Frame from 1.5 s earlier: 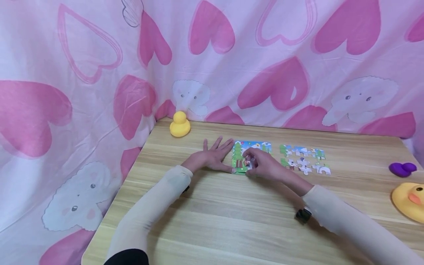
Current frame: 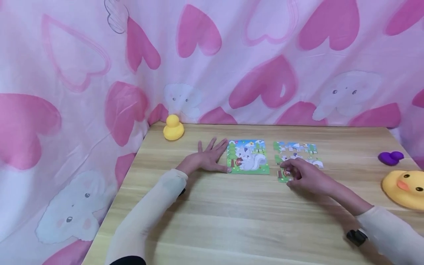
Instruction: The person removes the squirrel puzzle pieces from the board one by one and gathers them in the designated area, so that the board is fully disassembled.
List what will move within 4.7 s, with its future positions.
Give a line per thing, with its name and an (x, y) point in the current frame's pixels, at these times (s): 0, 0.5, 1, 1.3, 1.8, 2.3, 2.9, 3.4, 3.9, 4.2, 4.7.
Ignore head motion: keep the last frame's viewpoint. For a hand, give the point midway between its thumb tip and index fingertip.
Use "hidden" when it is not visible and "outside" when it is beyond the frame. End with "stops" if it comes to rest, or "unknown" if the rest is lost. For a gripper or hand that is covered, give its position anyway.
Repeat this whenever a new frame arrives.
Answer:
puzzle piece with white squirrel body: (248, 167) (248, 167) (248, 167) (248, 166) (248, 166) (248, 166) (248, 165) (248, 165) (260, 166) (280, 168) (301, 174)
right hand: (286, 177) (271, 169) (249, 166) (250, 167) (249, 166) (248, 167) (247, 166) (247, 166) (260, 167) (280, 171) (304, 177)

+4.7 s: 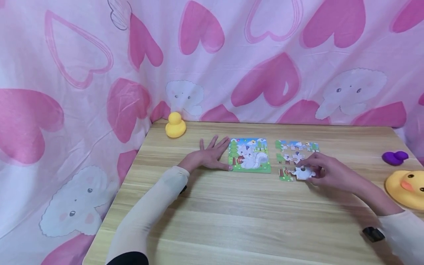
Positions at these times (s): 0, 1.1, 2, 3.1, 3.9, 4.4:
puzzle corner piece with grass and tail: (263, 166) (263, 166) (263, 166) (259, 163) (261, 163) (293, 163)
right hand: (305, 176) (291, 170) (258, 163) (261, 164) (266, 162) (297, 163)

